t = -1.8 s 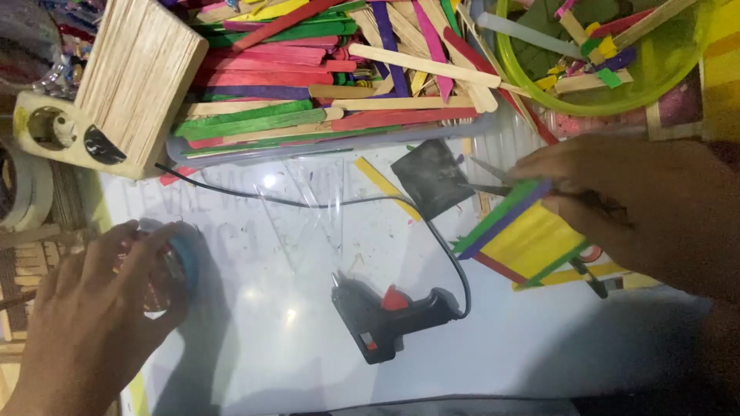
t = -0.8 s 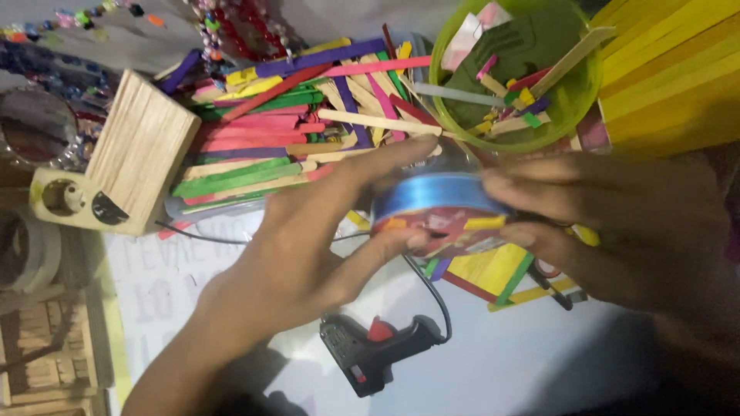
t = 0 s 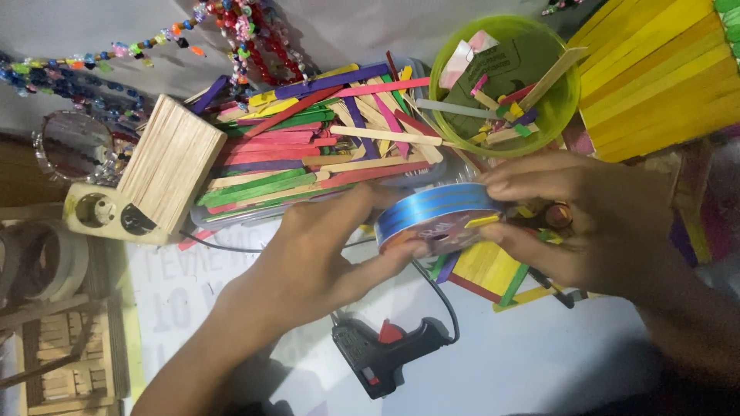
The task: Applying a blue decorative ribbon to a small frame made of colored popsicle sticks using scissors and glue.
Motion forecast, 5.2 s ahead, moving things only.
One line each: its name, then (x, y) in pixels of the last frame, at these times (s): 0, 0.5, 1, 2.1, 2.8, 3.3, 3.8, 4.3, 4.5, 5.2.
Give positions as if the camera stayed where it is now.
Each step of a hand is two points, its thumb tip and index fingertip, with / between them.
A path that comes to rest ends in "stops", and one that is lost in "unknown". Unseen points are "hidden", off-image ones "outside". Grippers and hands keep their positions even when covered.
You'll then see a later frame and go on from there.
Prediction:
blue ribbon spool with red label: (439, 220) (449, 226) (424, 220) (435, 240) (432, 242) (439, 235) (444, 234) (464, 255) (463, 255) (469, 276)
left hand: (418, 254)/(400, 207) (445, 322)/(443, 194) (435, 298)/(406, 152) (418, 254)/(431, 224) (411, 254)/(429, 223) (421, 245)/(439, 220) (415, 233)/(425, 231) (443, 266)/(453, 221) (429, 260)/(469, 254) (438, 279)/(424, 278)
right hand: (476, 244)/(499, 186) (489, 217)/(496, 165) (475, 217)/(458, 162) (460, 296)/(492, 238) (460, 282)/(489, 245) (463, 252)/(487, 240) (467, 248)/(477, 260) (457, 301)/(481, 260) (464, 301)/(481, 246) (473, 300)/(496, 279)

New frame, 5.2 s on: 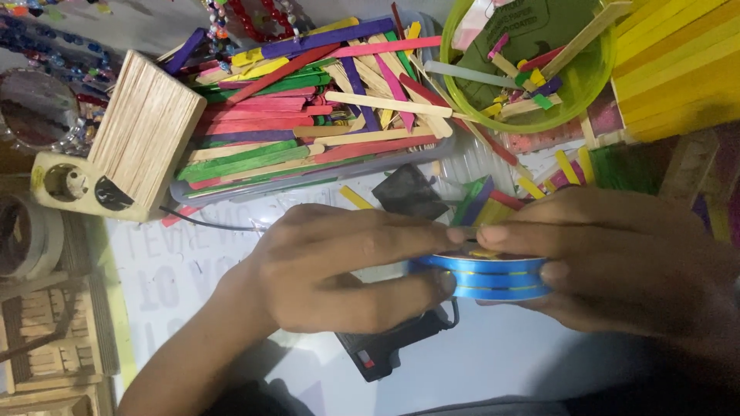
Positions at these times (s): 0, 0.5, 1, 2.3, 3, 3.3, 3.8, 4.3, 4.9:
blue ribbon spool with red label: (483, 274) (480, 282) (481, 282) (493, 264) (463, 249) (457, 272) (464, 283) (468, 282) (468, 277)
left hand: (450, 279)/(435, 281) (448, 312)/(411, 302) (451, 322)/(426, 297) (431, 316)/(458, 273) (435, 282)/(437, 230) (459, 300)/(462, 245) (459, 311)/(468, 258) (458, 306)/(462, 252) (454, 306)/(461, 248)
right hand: (483, 295)/(511, 274) (486, 313)/(476, 253) (487, 321)/(524, 266) (530, 275)/(482, 227) (477, 271)/(488, 243) (500, 296)/(491, 272) (456, 302)/(513, 325) (479, 311)/(503, 290) (477, 307)/(527, 295)

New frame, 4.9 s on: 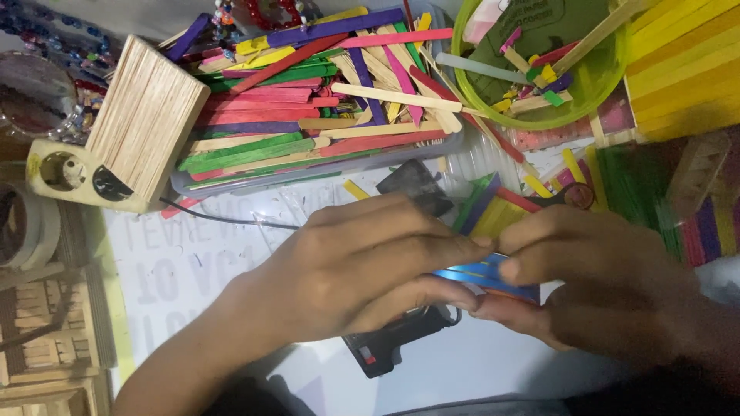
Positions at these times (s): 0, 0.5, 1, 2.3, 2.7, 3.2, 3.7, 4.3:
blue ribbon spool with red label: (479, 275) (479, 271) (469, 269) (480, 244) (488, 250) (488, 227) (486, 236) (470, 248)
left hand: (468, 305)/(476, 245) (464, 299)/(474, 243) (454, 289)/(470, 233) (455, 265)/(461, 225) (421, 263)/(470, 231) (440, 262)/(457, 233) (456, 257)/(438, 278) (431, 264)/(412, 304)
right hand: (484, 305)/(536, 293) (493, 294)/(519, 290) (488, 331)/(512, 262) (472, 272)/(501, 248) (483, 280)/(499, 203) (481, 239)/(489, 198) (487, 238)/(509, 213) (468, 267)/(491, 257)

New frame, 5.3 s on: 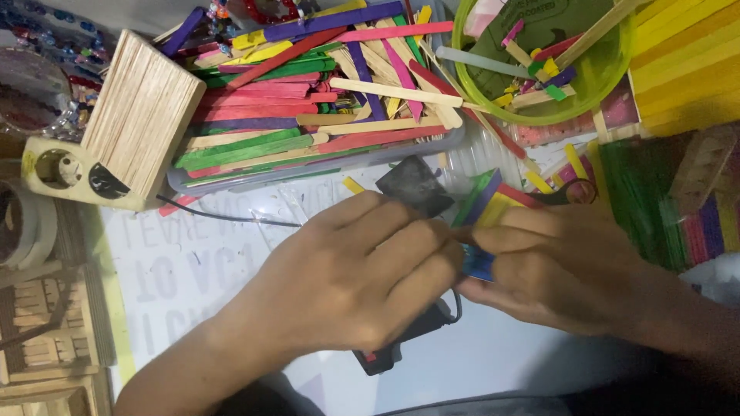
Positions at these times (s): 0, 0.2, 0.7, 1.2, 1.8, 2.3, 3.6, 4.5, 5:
blue ribbon spool with red label: (474, 262) (466, 273) (476, 270) (479, 255) (499, 222) (492, 220) (433, 254) (367, 286) (368, 305)
scissors with black and red handles: (562, 194) (562, 194) (562, 194) (562, 194) (562, 194) (562, 194) (562, 194) (562, 194) (560, 211)
left hand: (446, 247)/(441, 255) (443, 246)/(428, 254) (438, 265)/(451, 243) (429, 252)/(413, 236) (413, 226)/(434, 214) (437, 228)/(437, 222) (447, 240)/(463, 210) (419, 226)/(410, 219) (427, 243)/(429, 227)
right hand: (457, 198)/(416, 221) (449, 276)/(484, 258) (462, 292)/(471, 240) (461, 279)/(512, 266) (471, 238)/(500, 216) (493, 238)/(515, 238) (529, 244)/(530, 223) (518, 296)/(517, 194) (457, 231)/(449, 217)

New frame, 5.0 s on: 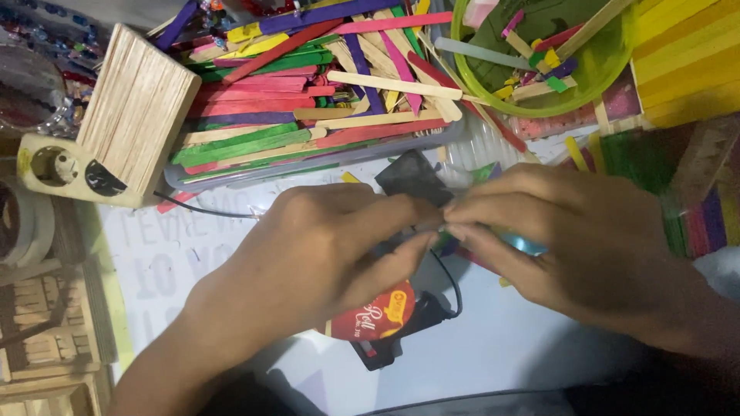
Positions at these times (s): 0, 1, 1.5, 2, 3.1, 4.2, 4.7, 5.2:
blue ribbon spool with red label: (368, 303) (358, 267) (342, 268) (342, 263) (299, 315) (298, 320) stops
scissors with black and red handles: (563, 203) (558, 222) (582, 221) hidden (483, 259) stops
left hand: (426, 240)/(428, 225) (401, 183)/(401, 186) (380, 177)/(377, 182) (380, 178)/(374, 175) (407, 163)/(391, 199) (427, 183)/(402, 216) (429, 191)/(409, 224) (433, 191)/(413, 223)
right hand: (456, 228)/(448, 214) (562, 234)/(540, 183) (618, 247)/(585, 202) unknown

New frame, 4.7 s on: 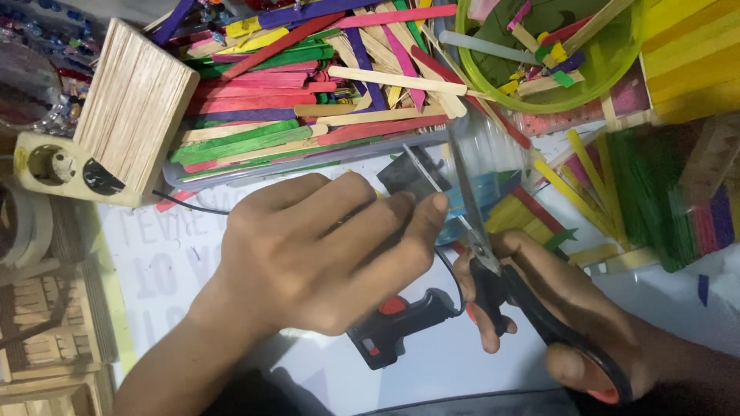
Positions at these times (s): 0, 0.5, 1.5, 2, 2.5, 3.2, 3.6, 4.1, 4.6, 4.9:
blue ribbon spool with red label: (301, 332) (302, 330) (304, 327) (322, 294) (314, 297) (320, 301) (332, 310) (321, 325) (340, 329) (342, 328)
scissors with black and red handles: (490, 266) (488, 261) (487, 272) (544, 286) (477, 249) (476, 259) (473, 269) (471, 282) (481, 288) (483, 287)
left hand: (433, 193)/(412, 227) (437, 193)/(417, 226) (432, 187)/(398, 223) (377, 199)/(375, 201) (380, 206)/(388, 204) (382, 176)/(386, 147) (414, 209)/(426, 123) (424, 254)/(441, 228) (433, 261)/(430, 259) (437, 263)/(439, 261)
right hand: (560, 357)/(460, 276) (513, 350)/(471, 282) (553, 380)/(461, 295) (554, 379)/(525, 275) (460, 334)/(464, 211) (495, 359)/(474, 242) (496, 363)/(461, 258) (507, 378)/(464, 287) (533, 387)/(465, 292) (546, 402)/(473, 292)

